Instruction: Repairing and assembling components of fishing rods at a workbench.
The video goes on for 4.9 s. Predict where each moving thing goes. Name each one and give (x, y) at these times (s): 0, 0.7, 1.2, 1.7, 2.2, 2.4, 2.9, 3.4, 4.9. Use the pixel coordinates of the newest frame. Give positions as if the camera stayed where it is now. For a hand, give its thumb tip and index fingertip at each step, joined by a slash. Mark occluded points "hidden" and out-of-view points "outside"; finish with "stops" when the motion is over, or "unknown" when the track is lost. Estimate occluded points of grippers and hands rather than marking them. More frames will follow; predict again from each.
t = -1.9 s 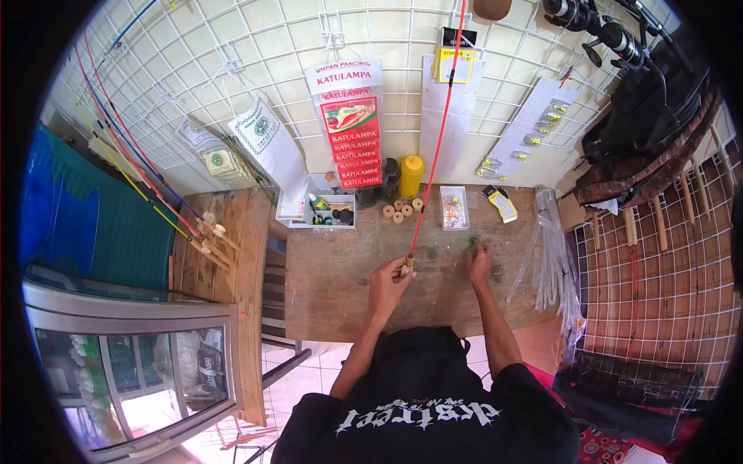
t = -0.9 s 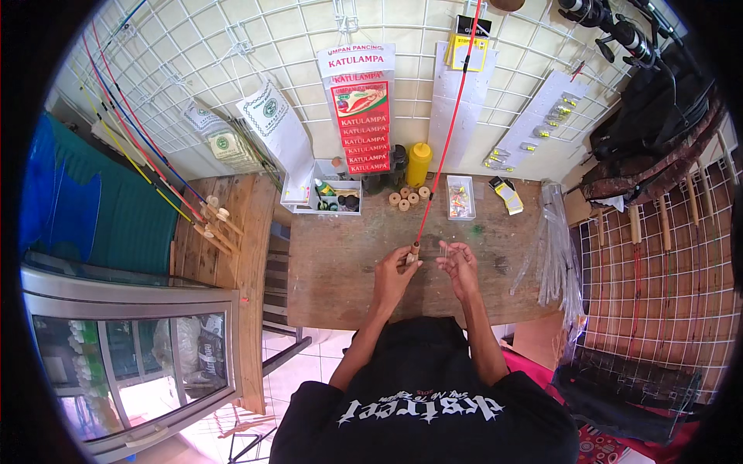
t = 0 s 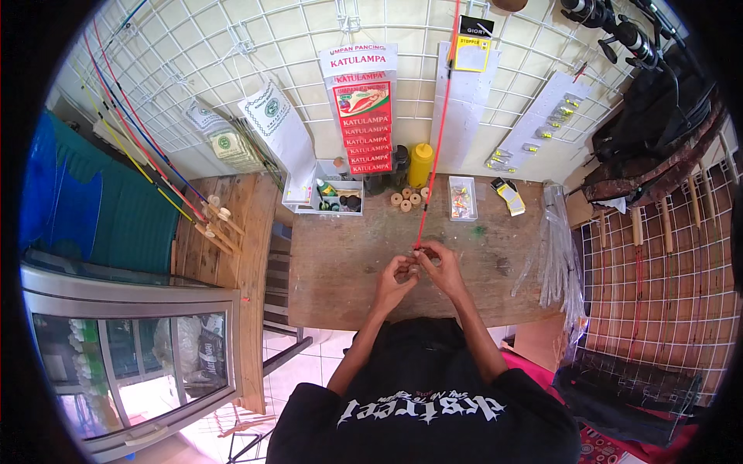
red fishing rod: (442, 125) (465, 130) (457, 129) (462, 132) (463, 129) (452, 129) (460, 131) (458, 129) (465, 123)
small wooden spool reel: (412, 268) (416, 267) (413, 265) (415, 262) (415, 260) (411, 258) (414, 259) (414, 257) (409, 252)
left hand: (416, 274)/(414, 261) (415, 272)/(414, 262) (412, 267)/(410, 259) (412, 262)/(411, 257) stops
right hand: (420, 252)/(420, 246) (421, 247)/(422, 245) (421, 250)/(419, 242) (416, 270)/(424, 250) (419, 268)/(424, 257) (421, 267)/(424, 255) (414, 273)/(425, 248) (409, 269)/(420, 243) (430, 236)/(413, 239)

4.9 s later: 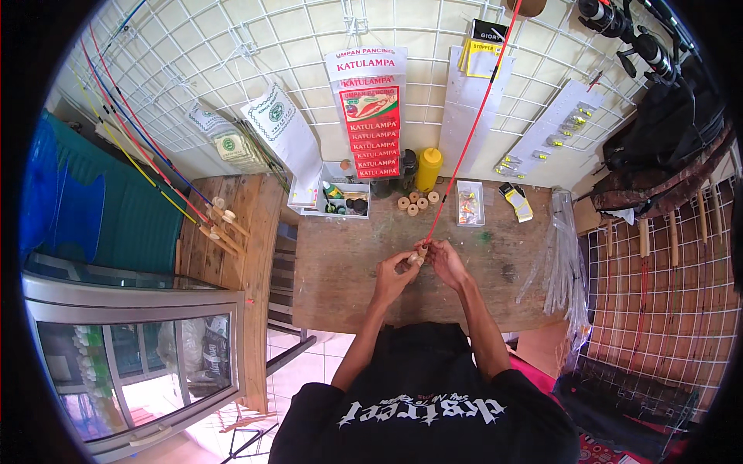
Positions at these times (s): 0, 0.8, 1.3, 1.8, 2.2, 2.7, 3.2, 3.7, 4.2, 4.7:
left hand: (419, 264)/(416, 253) (416, 265)/(414, 254) (416, 267)/(411, 248) (408, 254)/(407, 247) (401, 255)/(401, 256) (407, 269)/(409, 265) (400, 277)/(403, 267) (421, 272)/(414, 255) stops
right hand: (435, 241)/(419, 244) (422, 258)/(423, 251) (420, 257)/(420, 250) (418, 258)/(418, 252) (417, 256)/(417, 252) (419, 257)/(419, 252) (419, 260)/(418, 253) (422, 259)/(424, 255) (436, 261)/(429, 260) (421, 260)/(419, 249)

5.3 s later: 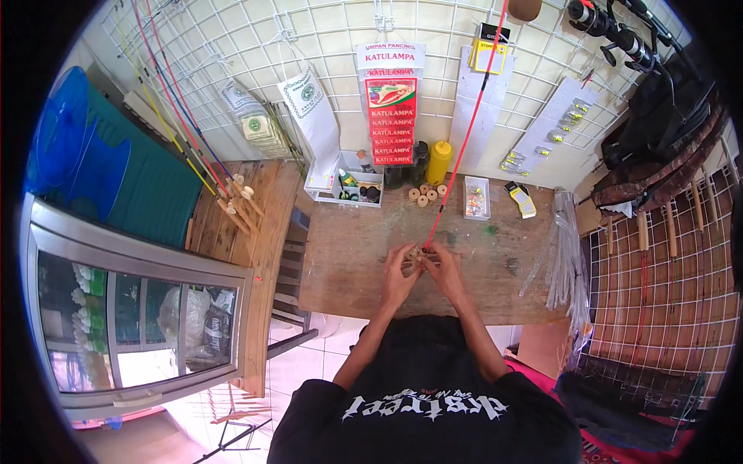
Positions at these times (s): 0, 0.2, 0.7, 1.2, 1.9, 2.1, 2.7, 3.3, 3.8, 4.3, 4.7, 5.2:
red fishing rod: (470, 128) (481, 133) (451, 121) (406, 110) (327, 67) (285, 62) (198, 74) (163, 79) (161, 75) (164, 70) (173, 95) (179, 136)
small wooden spool reel: (414, 255) (410, 263) hidden hidden hidden hidden hidden hidden hidden hidden (223, 204) (218, 218)
left hand: (421, 264)/(413, 245) (414, 267)/(410, 251) (414, 283)/(409, 266) (408, 314)/(406, 302) (359, 315)/(355, 307) (331, 298)/(328, 291) (248, 233)/(247, 226) (217, 207)/(217, 202) (211, 202)/(212, 196) (214, 197)/(215, 193) (218, 195)/(211, 192) (292, 233)/(286, 221)
right hand: (421, 260)/(423, 247) (414, 265)/(417, 252) (415, 269)/(414, 262) (408, 300)/(407, 292) (351, 307)/(349, 297) (321, 289)/(321, 280) (237, 216)/(236, 209) (203, 196)/(204, 190) (197, 191)/(200, 186) (201, 185)/(201, 176) (239, 203)/(239, 196) (313, 216)/(311, 210)

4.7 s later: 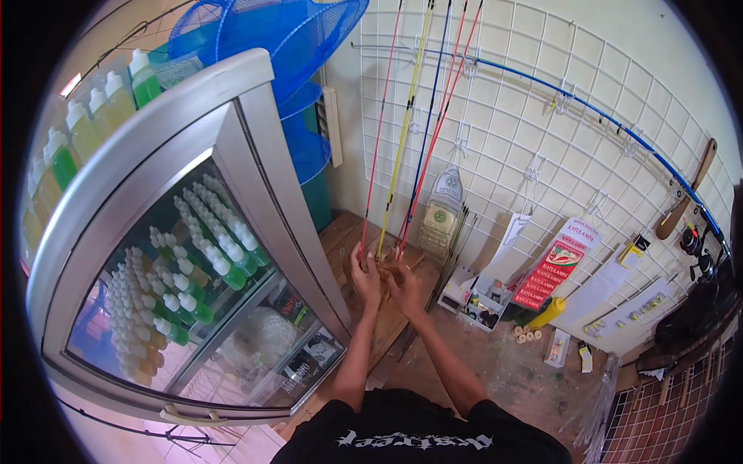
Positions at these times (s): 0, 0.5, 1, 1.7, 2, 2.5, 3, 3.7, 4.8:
red fishing rod: (380, 133) (373, 172) stops
dark green fishing rod: hidden hidden hidden hidden (450, 257) (443, 274) (476, 279) (559, 343) (586, 280)
left hand: (368, 254)/(360, 246) (413, 323)/(413, 310) (421, 329)/(423, 322) (420, 332)/(421, 326) (418, 332)/(420, 325) (410, 342)/(411, 336) (406, 349)/(403, 334) (422, 374)/(422, 366) (560, 345)/(564, 327)
right hand: (385, 273)/(386, 267) (426, 314)/(426, 308) (448, 260)/(453, 258) (445, 265)/(449, 265) (443, 271)/(447, 271) (439, 283)/(443, 283) (464, 290)/(466, 285) (598, 334)/(595, 327) (483, 396)/(475, 387)

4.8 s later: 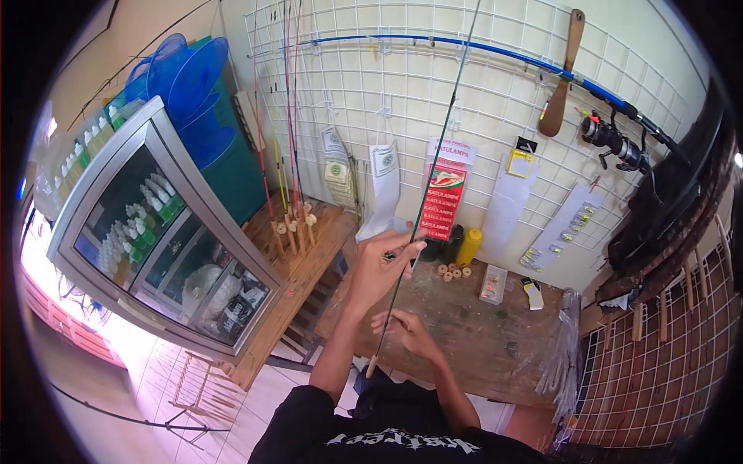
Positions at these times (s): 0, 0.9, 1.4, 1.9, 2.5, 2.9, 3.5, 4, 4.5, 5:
dark green fishing rod: (431, 180) (476, 172) (485, 181) (499, 197) (494, 205) (486, 205) stops
left hand: (419, 248)/(422, 231) (464, 270)/(465, 255) (466, 272)/(467, 264) (464, 273)/(466, 260) (462, 285)/(459, 279) (463, 287)/(459, 282) (459, 291)/(458, 282) (454, 301)/(453, 291) (452, 307)/(449, 296) (452, 317)/(449, 305)
right hand: (386, 322)/(376, 312) (456, 284)/(459, 276) (462, 285)/(463, 274) (459, 284)/(465, 268) (457, 295)/(459, 287) (458, 299)/(460, 289) (456, 305)/(459, 292) (454, 317)/(457, 301) (451, 322)/(454, 308) (449, 295)/(456, 276)

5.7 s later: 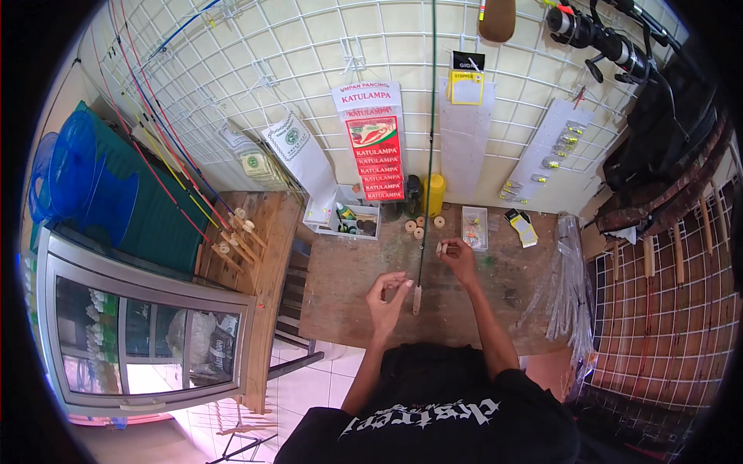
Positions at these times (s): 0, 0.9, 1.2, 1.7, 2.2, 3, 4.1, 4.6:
small wooden spool reel: (442, 248) (436, 295) (440, 293) (440, 292) (445, 300) (442, 297) stops
left hand: (409, 285)/(402, 274) (435, 306)/(430, 284) (436, 303)/(432, 282) (437, 304)/(433, 282) (438, 310)/(437, 288) stops
right hand: (439, 256)/(442, 244) (439, 306)/(443, 284) (443, 305)/(445, 283) (450, 303)/(452, 291) (456, 294)/(459, 288) (464, 290)/(463, 287) (450, 298)/(455, 290) (451, 298)/(453, 287)

